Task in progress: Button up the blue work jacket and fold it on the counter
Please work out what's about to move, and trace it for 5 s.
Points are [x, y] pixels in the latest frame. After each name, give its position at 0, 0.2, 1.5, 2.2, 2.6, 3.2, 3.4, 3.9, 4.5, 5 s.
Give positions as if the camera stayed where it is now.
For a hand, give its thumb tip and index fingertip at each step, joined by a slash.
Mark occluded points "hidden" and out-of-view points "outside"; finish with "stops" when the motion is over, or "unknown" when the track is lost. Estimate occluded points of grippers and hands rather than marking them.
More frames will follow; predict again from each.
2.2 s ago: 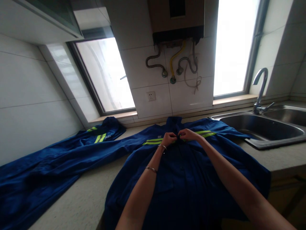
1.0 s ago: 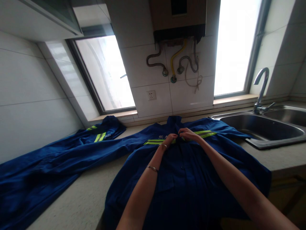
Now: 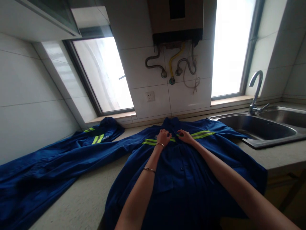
blue work jacket with yellow stripes: [181, 163] [181, 163] [185, 167] stops
left hand: [171, 135]/[170, 136] [178, 144]/[178, 144] [178, 152]/[177, 154] [179, 149]/[181, 147] [179, 149]/[180, 147] [178, 151]/[176, 146] [182, 151]/[177, 145] stops
right hand: [180, 137]/[177, 132] [179, 136]/[179, 133] [184, 149]/[183, 151] [183, 152]/[180, 149] [184, 148]/[181, 146] [184, 150]/[180, 150] [184, 150]/[180, 150] [186, 150]/[182, 150] stops

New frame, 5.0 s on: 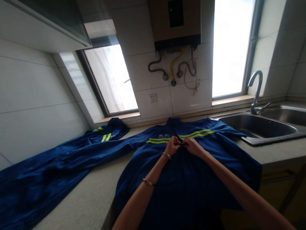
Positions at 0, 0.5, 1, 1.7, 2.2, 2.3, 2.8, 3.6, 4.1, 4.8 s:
left hand: [181, 147]/[178, 141] [181, 144]/[175, 140] [181, 145]/[178, 141] [185, 153]/[184, 156] [183, 168]/[183, 170] [184, 167]/[184, 168] [185, 164]/[188, 164] [186, 164]/[184, 159] [187, 166]/[181, 157] [186, 167]/[183, 158]
right hand: [186, 145]/[182, 146] [184, 143]/[181, 143] [185, 146]/[182, 143] [192, 162]/[189, 164] [190, 162]/[188, 162] [190, 162]/[188, 162] [191, 157]/[188, 159] [188, 162]/[185, 160] [191, 166]/[187, 163] [192, 165]/[189, 166]

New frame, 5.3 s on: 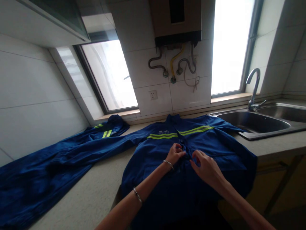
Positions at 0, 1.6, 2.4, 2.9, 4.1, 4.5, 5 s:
left hand: [187, 153]/[181, 148] [196, 187]/[201, 181] [191, 157]/[193, 153] [186, 149]/[191, 148] [192, 157]/[188, 146] [190, 156]/[186, 147] [187, 156]/[184, 148]

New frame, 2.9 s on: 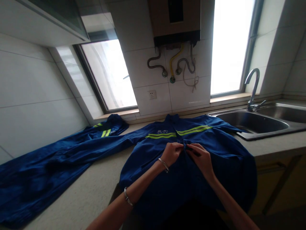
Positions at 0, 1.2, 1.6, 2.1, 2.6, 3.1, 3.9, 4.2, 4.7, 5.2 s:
left hand: [183, 149]/[188, 148] [189, 156]/[185, 146] [186, 156]/[183, 147] [184, 155]/[181, 148] [185, 154]/[182, 145] [185, 157]/[183, 151] [185, 151]/[180, 148] [185, 154]/[181, 146] [187, 157]/[189, 156] [182, 157]/[185, 161]
right hand: [188, 150]/[186, 146] [190, 154]/[186, 151] [190, 155]/[186, 149] [190, 155]/[186, 146] [191, 154]/[186, 148] [191, 156]/[187, 152] [188, 156]/[184, 152] [190, 153]/[186, 151] [193, 153]/[191, 149] [189, 158]/[187, 154]

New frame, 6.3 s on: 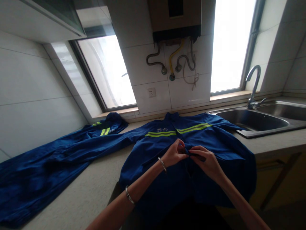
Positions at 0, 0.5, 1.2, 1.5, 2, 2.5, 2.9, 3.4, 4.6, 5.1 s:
left hand: [191, 157]/[185, 147] [189, 155]/[183, 146] [191, 154]/[185, 147] [186, 149]/[180, 145] [178, 142]/[176, 139] [206, 186]/[204, 179] [205, 184]/[206, 176] [199, 204]/[202, 192] [188, 146]/[186, 150] [189, 146]/[188, 150]
right hand: [192, 156]/[188, 153] [191, 154]/[188, 152] [191, 154]/[189, 154] [192, 160]/[191, 154] [195, 165]/[191, 161] [204, 148]/[207, 149] [203, 153]/[206, 156] [211, 153]/[215, 144] [197, 157]/[192, 153] [193, 160]/[187, 157]

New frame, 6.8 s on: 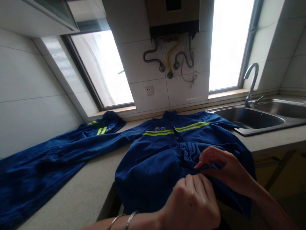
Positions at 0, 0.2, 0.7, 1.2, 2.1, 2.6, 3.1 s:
left hand: [203, 190]/[202, 179] [191, 189]/[194, 174] [190, 193]/[194, 178] [185, 184]/[191, 170] [182, 171]/[187, 160] [181, 167]/[190, 161] [180, 163]/[183, 162]
right hand: [200, 172]/[201, 165] [199, 170]/[204, 162] [196, 167]/[199, 160] [196, 168]/[193, 160] [194, 168]/[187, 159] [193, 166]/[186, 162] [190, 162]/[188, 157]

